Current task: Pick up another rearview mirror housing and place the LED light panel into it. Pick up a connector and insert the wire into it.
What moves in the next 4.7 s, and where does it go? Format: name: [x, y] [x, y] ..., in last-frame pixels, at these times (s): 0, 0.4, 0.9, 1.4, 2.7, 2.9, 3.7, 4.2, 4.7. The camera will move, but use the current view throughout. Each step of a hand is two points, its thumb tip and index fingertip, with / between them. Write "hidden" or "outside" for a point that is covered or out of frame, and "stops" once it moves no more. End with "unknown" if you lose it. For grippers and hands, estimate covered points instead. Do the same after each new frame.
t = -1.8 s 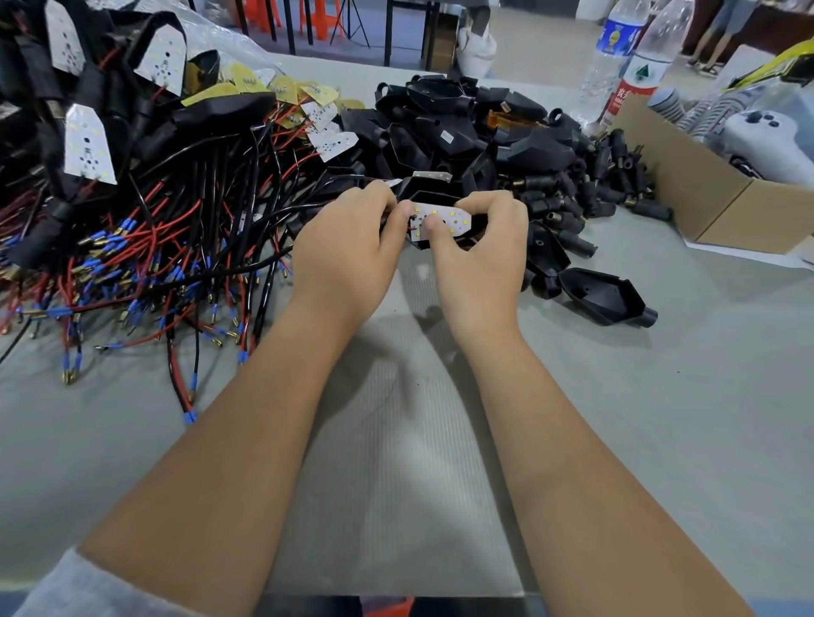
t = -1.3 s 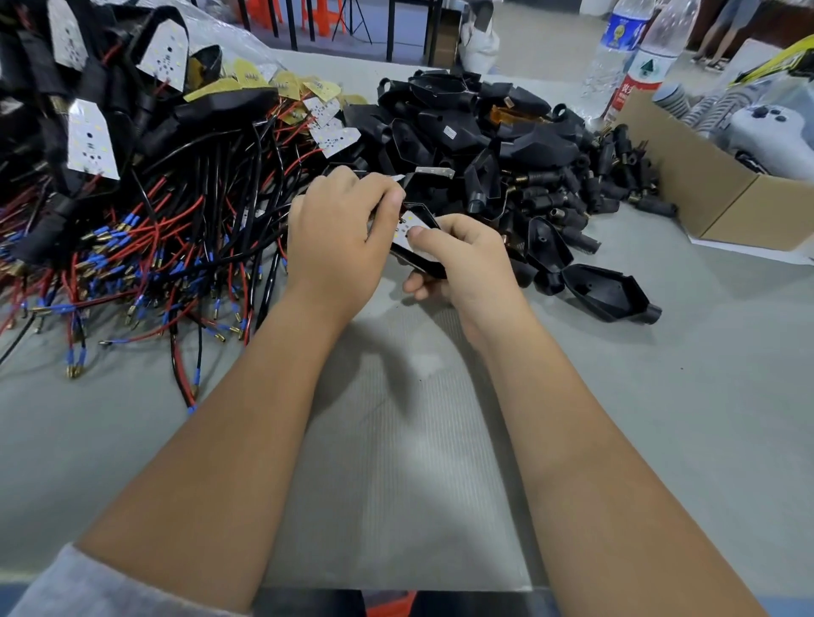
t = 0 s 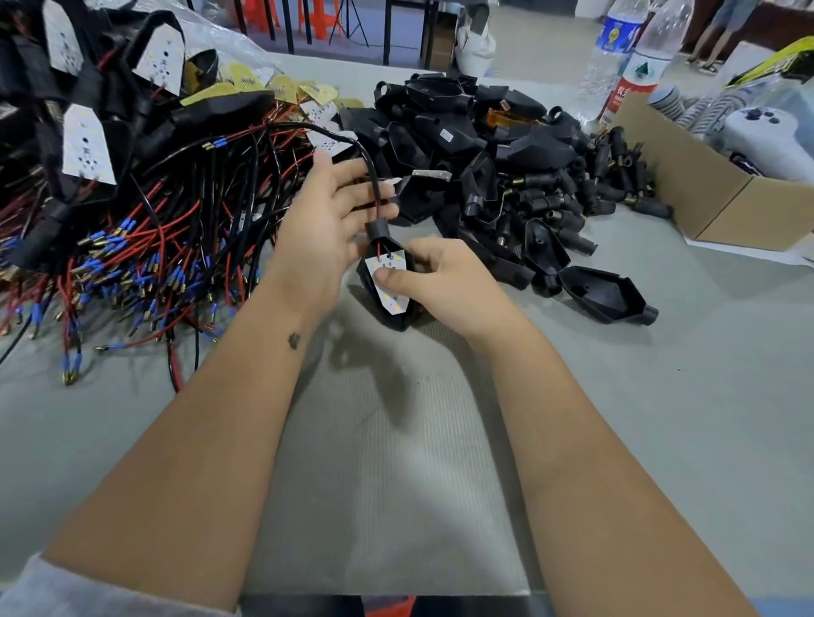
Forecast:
black mirror housing: [388, 285] [377, 308] [368, 325] [369, 363] [392, 367] [387, 388] [381, 404] [380, 412] [370, 414]
white LED panel with cable: [389, 281] [373, 306] [366, 322] [367, 359] [389, 382] [390, 404] [384, 419] [381, 424] [371, 426]
left hand: [323, 154]/[378, 168] [354, 192]/[374, 162] [350, 212]/[372, 199] [423, 245]/[445, 251] [380, 208]/[405, 214] [370, 196]/[404, 198] [369, 215]/[395, 222] [383, 224]/[406, 237] [380, 226]/[399, 243]
right hand: [380, 275]/[386, 287] [356, 306]/[357, 294] [362, 260]/[384, 292] [434, 217]/[420, 235] [408, 222]/[406, 238] [376, 246]/[386, 262] [552, 145]/[538, 187] [557, 203]/[566, 243] [579, 241]/[576, 242]

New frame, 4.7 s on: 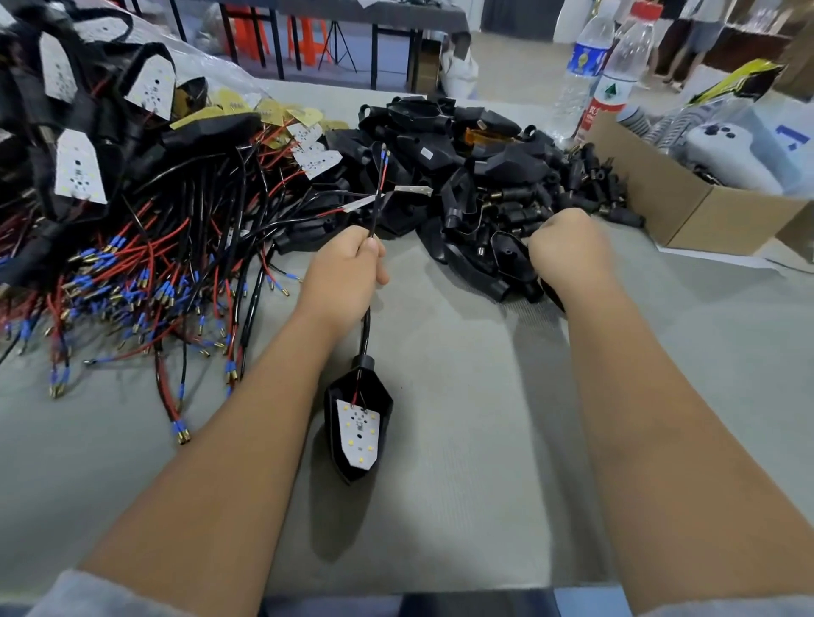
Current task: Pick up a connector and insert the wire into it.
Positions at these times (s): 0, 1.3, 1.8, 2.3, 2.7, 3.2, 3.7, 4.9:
black mirror housing: [357, 422] [357, 438] [340, 469] [319, 512] [317, 513] [321, 521] [318, 528] [316, 533]
white LED panel with cable: [359, 434] [358, 444] [338, 478] [314, 526] [314, 527] [313, 533] [311, 540] [310, 544]
black cylindrical connector: hidden [385, 231] [441, 258] [441, 262] [449, 260] [430, 261] [432, 264] [437, 246]
left hand: [364, 239]/[382, 255] [355, 238]/[380, 234] [382, 252]/[406, 252] [408, 285]/[417, 299] [423, 269]/[422, 293] [381, 267]/[400, 247] [380, 234]/[396, 243] [380, 236]/[360, 242]
right hand: [555, 250]/[551, 251] [387, 257]/[398, 233] [425, 247]/[416, 239] [424, 219]/[416, 230] [432, 227]/[426, 237] [402, 238]/[397, 235] [414, 226]/[401, 229] [441, 220]/[425, 209]

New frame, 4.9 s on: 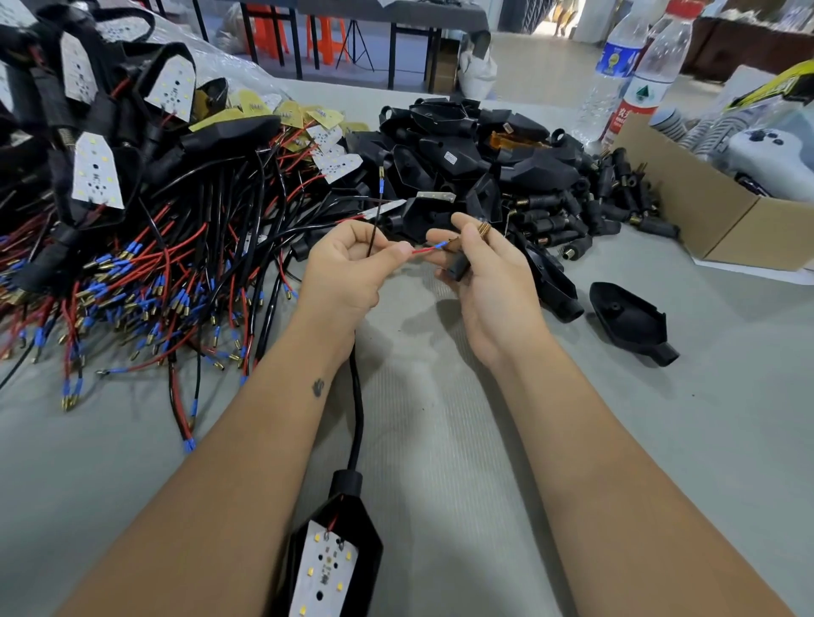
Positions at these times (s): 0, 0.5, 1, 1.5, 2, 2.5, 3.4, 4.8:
black mirror housing: [329, 560] [332, 560] [331, 560] [330, 562] [333, 560] [332, 565] [329, 568] [343, 545]
white LED panel with cable: [323, 572] [326, 571] [325, 573] [324, 575] [326, 574] [325, 578] [318, 580] [333, 552]
black cylindrical connector: [463, 258] [464, 236] [469, 231] [469, 233] [455, 238] [438, 241] [448, 246] [458, 244]
left hand: [402, 246]/[382, 252] [386, 236]/[386, 232] [412, 239]/[406, 257] [408, 238]/[401, 256] [404, 233]/[399, 249] [401, 239]/[409, 248] [415, 263]/[421, 239] [375, 205]/[407, 197]
right hand: [467, 229]/[450, 217] [471, 220]/[465, 196] [476, 217]/[462, 204] [480, 213]/[461, 207] [461, 219]/[450, 210] [440, 227]/[435, 210] [449, 230]/[452, 228] [492, 226]/[460, 227]

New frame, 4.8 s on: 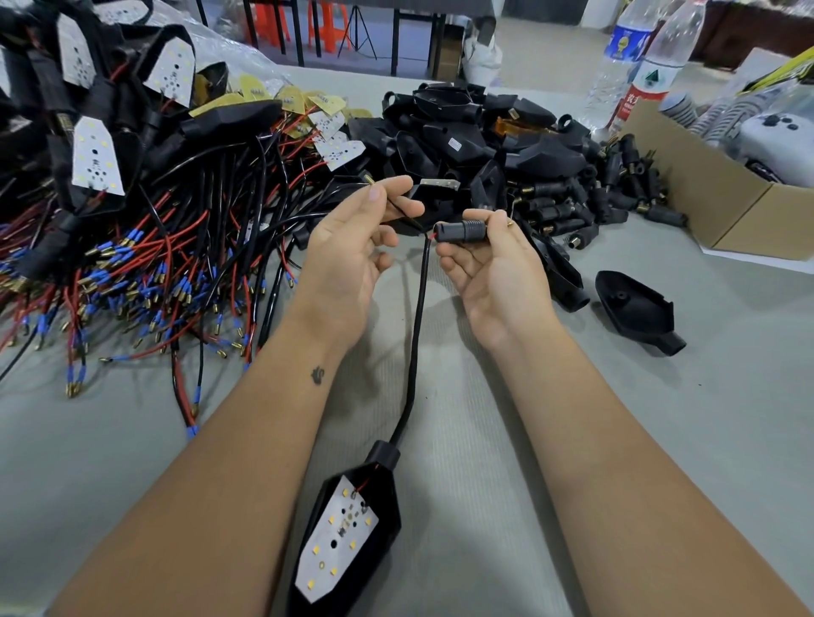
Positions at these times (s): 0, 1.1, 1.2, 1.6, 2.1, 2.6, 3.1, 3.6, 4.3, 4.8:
black mirror housing: [346, 532] [345, 543] [345, 543] [347, 542] [349, 542] [350, 542] [350, 542] [350, 552] stops
white LED panel with cable: [336, 538] [344, 553] [344, 553] [345, 552] [350, 551] [350, 550] [352, 550] [350, 565] [350, 560] [347, 567]
left hand: [378, 191]/[410, 183] [417, 241]/[421, 235] [416, 242]/[422, 236] [416, 246]/[426, 241] [414, 241]/[424, 234] [420, 236]/[431, 228] [418, 239]/[424, 233] [422, 247]/[425, 232] [420, 244]/[429, 238] [422, 247]/[428, 239]

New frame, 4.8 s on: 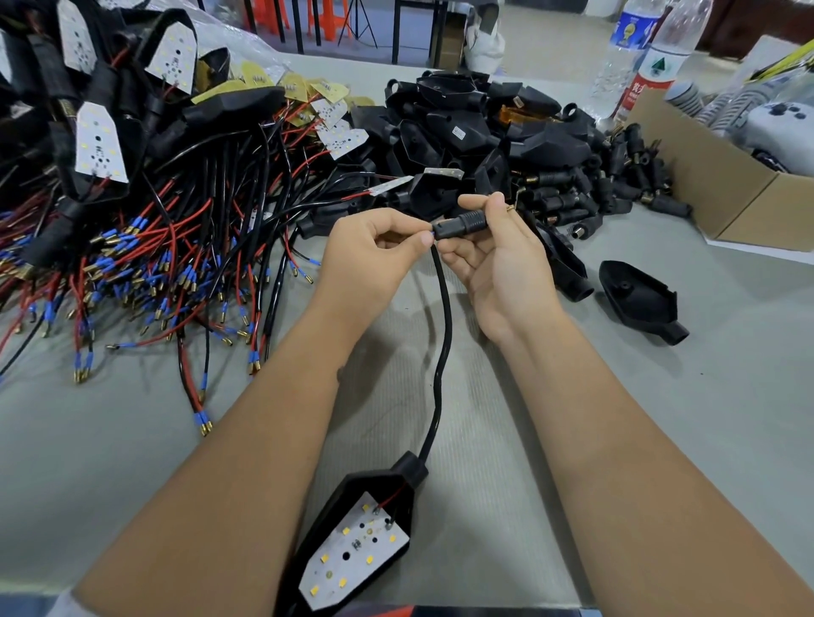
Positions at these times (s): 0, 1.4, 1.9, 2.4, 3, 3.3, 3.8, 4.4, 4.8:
white LED panel with cable: [354, 550] [342, 555] [343, 558] [349, 552] [353, 543] [352, 543] [354, 543] [343, 571] [351, 553]
left hand: [427, 236]/[433, 228] [408, 225]/[421, 230] [424, 236]/[432, 244] [405, 218]/[410, 224] [414, 228]/[426, 224] [405, 224]/[418, 222] [415, 229]/[425, 229] [420, 236]/[426, 242] [422, 240]/[429, 243]
right hand: [492, 197]/[457, 204] [492, 198]/[457, 204] [486, 197]/[457, 210] [443, 221]/[448, 210] [448, 223]/[457, 209] [445, 221]/[455, 206] [448, 217]/[460, 210] [452, 212]/[457, 213] [451, 220]/[459, 218]

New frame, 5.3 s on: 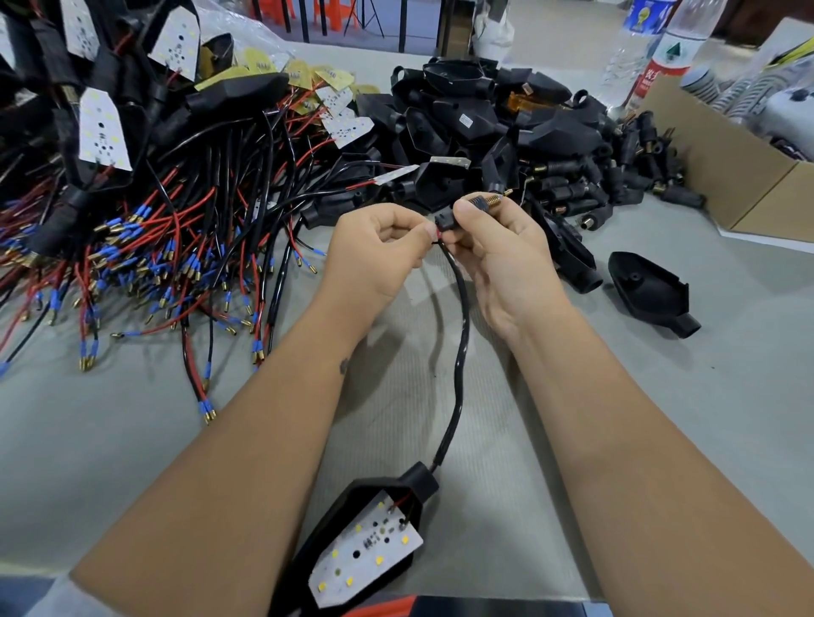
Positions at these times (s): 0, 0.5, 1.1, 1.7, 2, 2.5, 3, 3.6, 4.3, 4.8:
black mirror housing: [360, 543] [369, 529] [366, 522] [350, 511] [348, 530] [345, 547] [342, 524] [343, 525] [348, 516] [342, 527]
white LED panel with cable: [364, 550] [366, 535] [361, 530] [345, 507] [342, 541] [342, 559] [342, 524] [339, 528] [344, 516] [340, 528]
black cylindrical connector: [462, 212] [424, 209] [448, 200] [429, 201] [409, 218] [409, 221] [434, 207] [433, 206] [443, 205] [443, 209]
left hand: [427, 227]/[432, 233] [384, 204]/[390, 209] [409, 219]/[419, 207] [387, 196]/[400, 204] [430, 223]/[428, 199] [424, 214]/[432, 215] [403, 204]/[403, 193] [392, 208]/[397, 202] [407, 219]/[405, 200] [412, 221]/[420, 212]
right hand: [454, 212]/[457, 210] [465, 206]/[452, 208] [487, 196]/[478, 189] [471, 202]/[465, 198] [447, 210]/[446, 211] [460, 208]/[450, 212] [488, 202]/[477, 205] [447, 215]/[454, 202] [462, 208]/[464, 201] [461, 207]/[461, 207]

